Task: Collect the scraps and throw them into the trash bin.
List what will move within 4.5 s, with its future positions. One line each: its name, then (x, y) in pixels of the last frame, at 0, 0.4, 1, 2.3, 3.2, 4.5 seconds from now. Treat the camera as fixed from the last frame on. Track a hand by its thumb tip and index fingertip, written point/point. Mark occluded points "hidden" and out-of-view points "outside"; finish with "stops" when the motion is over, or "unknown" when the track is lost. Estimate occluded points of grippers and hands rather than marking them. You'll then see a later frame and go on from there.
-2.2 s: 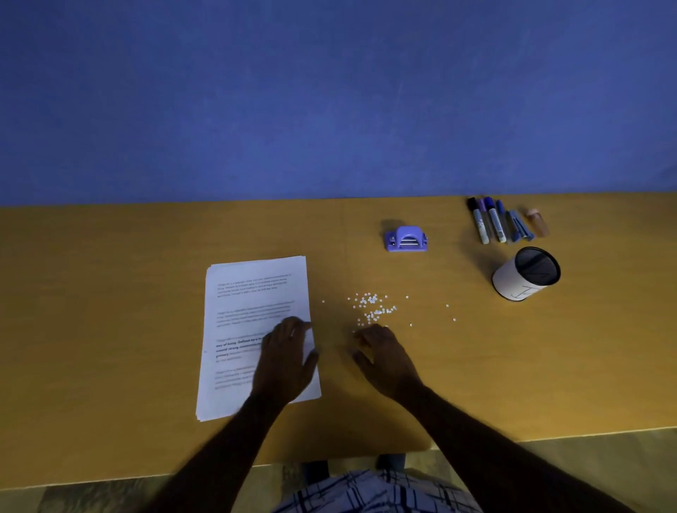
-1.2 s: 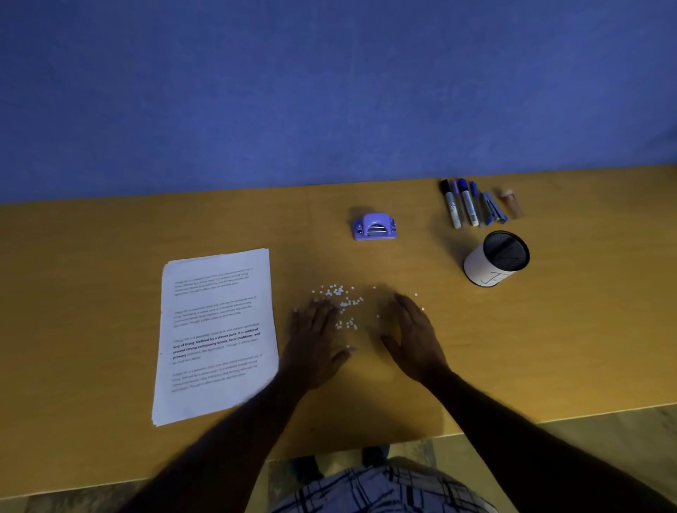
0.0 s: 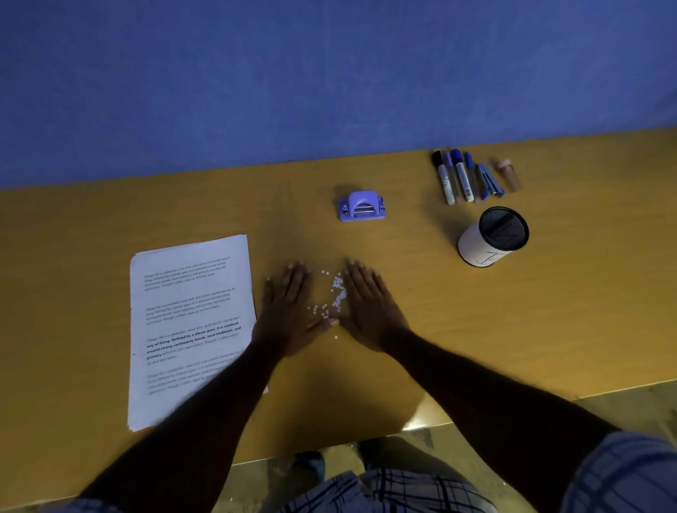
small white paper scraps: (334, 297) (339, 299) (346, 311) (339, 321) (345, 320) (349, 323)
left hand: (333, 321)/(308, 271) (356, 327)/(335, 263) (341, 347)/(307, 290) (338, 362)/(305, 294) (341, 359)/(313, 304) (324, 336)/(320, 314)
right hand: (336, 312)/(349, 271) (373, 301)/(376, 267) (355, 325)/(371, 274) (327, 330)/(338, 288) (381, 290)/(380, 275) (347, 327)/(352, 315)

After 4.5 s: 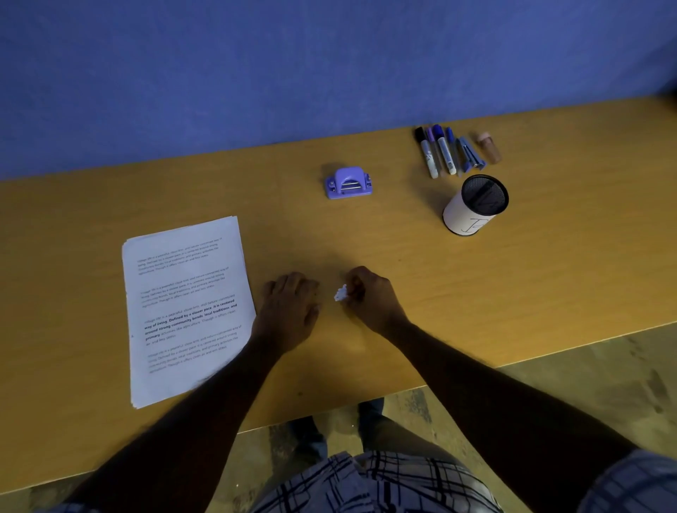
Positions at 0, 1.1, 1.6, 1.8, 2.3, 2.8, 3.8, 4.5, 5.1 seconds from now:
small white paper scraps: (342, 293) (342, 293) (340, 289) (341, 286) (377, 241) (463, 197) (485, 189) (341, 292) (341, 292)
left hand: (318, 307)/(314, 287) (339, 298)/(336, 291) (337, 289)/(333, 288) (339, 283)/(338, 281) (370, 236)/(375, 238) (458, 193)/(466, 193) (493, 183)/(493, 178) (461, 195)/(460, 186) (333, 286)/(325, 252)
right hand: (341, 297)/(344, 286) (348, 296)/(344, 288) (344, 287)/(343, 286) (346, 284)/(345, 286) (386, 244)/(377, 243) (470, 199)/(464, 201) (503, 187)/(501, 185) (494, 200)/(487, 190) (391, 286)/(390, 255)

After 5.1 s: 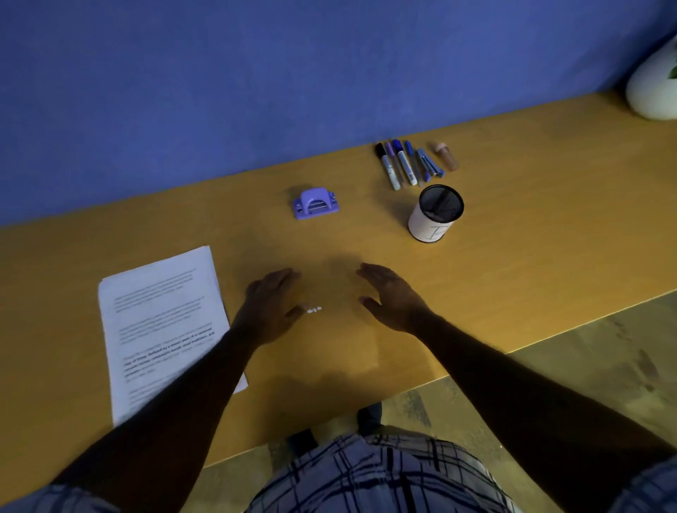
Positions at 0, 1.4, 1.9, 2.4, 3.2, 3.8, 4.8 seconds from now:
small white paper scraps: (314, 310) (316, 309) (316, 308) (318, 311) (384, 249) (440, 196) (316, 312)
left hand: (305, 305)/(296, 272) (313, 313)/(311, 307) (311, 312)/(309, 311) (311, 310)/(312, 309) (422, 191)/(416, 197) (440, 181)/(445, 178) (429, 191)/(439, 185)
right hand: (362, 300)/(359, 269) (322, 314)/(315, 304) (321, 309)/(319, 307) (326, 307)/(329, 303) (436, 210)/(431, 219) (459, 189)/(452, 191) (460, 192)/(454, 184)

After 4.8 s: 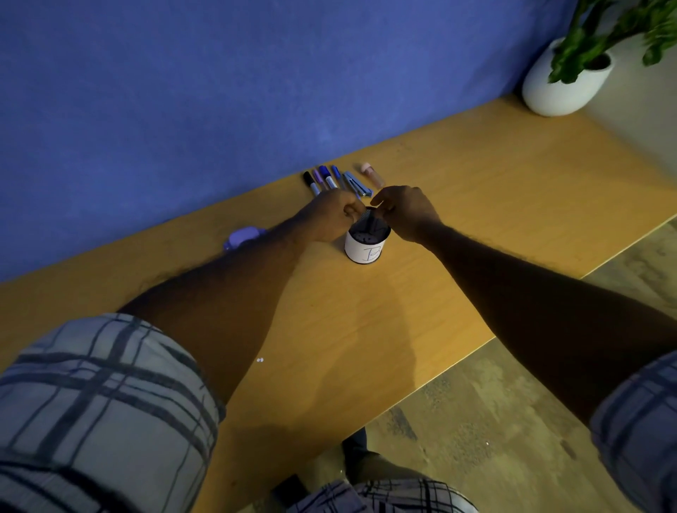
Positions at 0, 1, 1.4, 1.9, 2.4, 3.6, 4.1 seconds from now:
left hand: (351, 216)/(361, 208) (339, 207)/(352, 212) (257, 286)/(264, 267) (244, 377)/(232, 333) (257, 386)/(254, 352) (221, 360)/(219, 362) (222, 364)/(220, 363)
right hand: (382, 212)/(375, 206) (374, 222)/(359, 204) (312, 288)/(305, 258) (280, 356)/(269, 318) (275, 377)/(263, 353) (260, 364)/(264, 353) (262, 355)/(268, 347)

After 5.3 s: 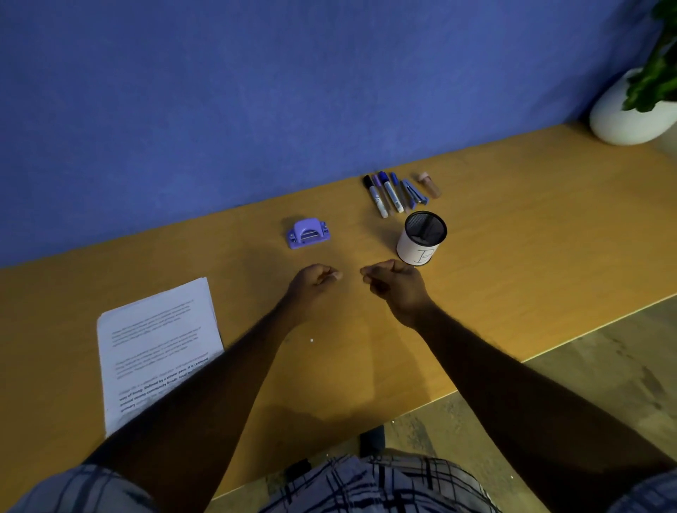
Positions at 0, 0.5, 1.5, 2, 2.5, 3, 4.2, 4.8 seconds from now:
left hand: (337, 273)/(339, 277) (413, 213)/(411, 215) (401, 217)/(413, 207) (400, 221)/(409, 204) (328, 299)/(328, 260) (298, 339)/(293, 304) (279, 337)/(278, 324) (308, 341)/(309, 339)
right hand: (367, 273)/(367, 274) (438, 222)/(440, 219) (439, 216)/(433, 200) (432, 225)/(427, 202) (368, 293)/(365, 256) (322, 345)/(320, 331) (332, 329)/(332, 328) (357, 332)/(359, 335)

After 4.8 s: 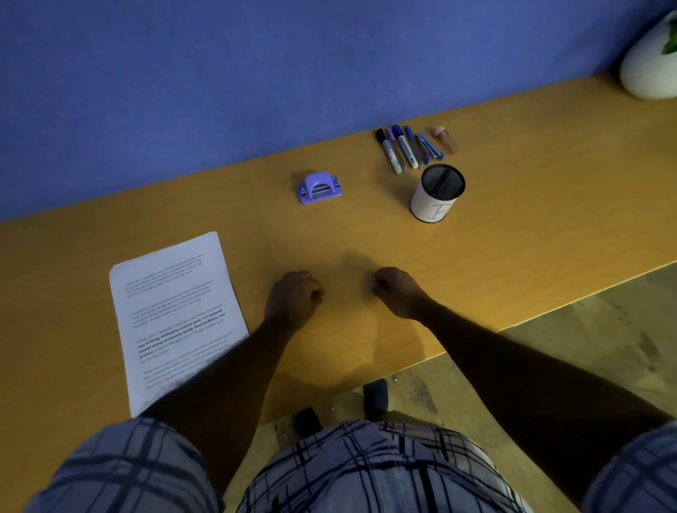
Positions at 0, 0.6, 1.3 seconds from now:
left hand: (322, 294)/(323, 292) (318, 271)/(313, 269) (447, 161)/(438, 167)
right hand: (371, 285)/(373, 289) (376, 275)/(377, 279) (458, 188)/(460, 194)

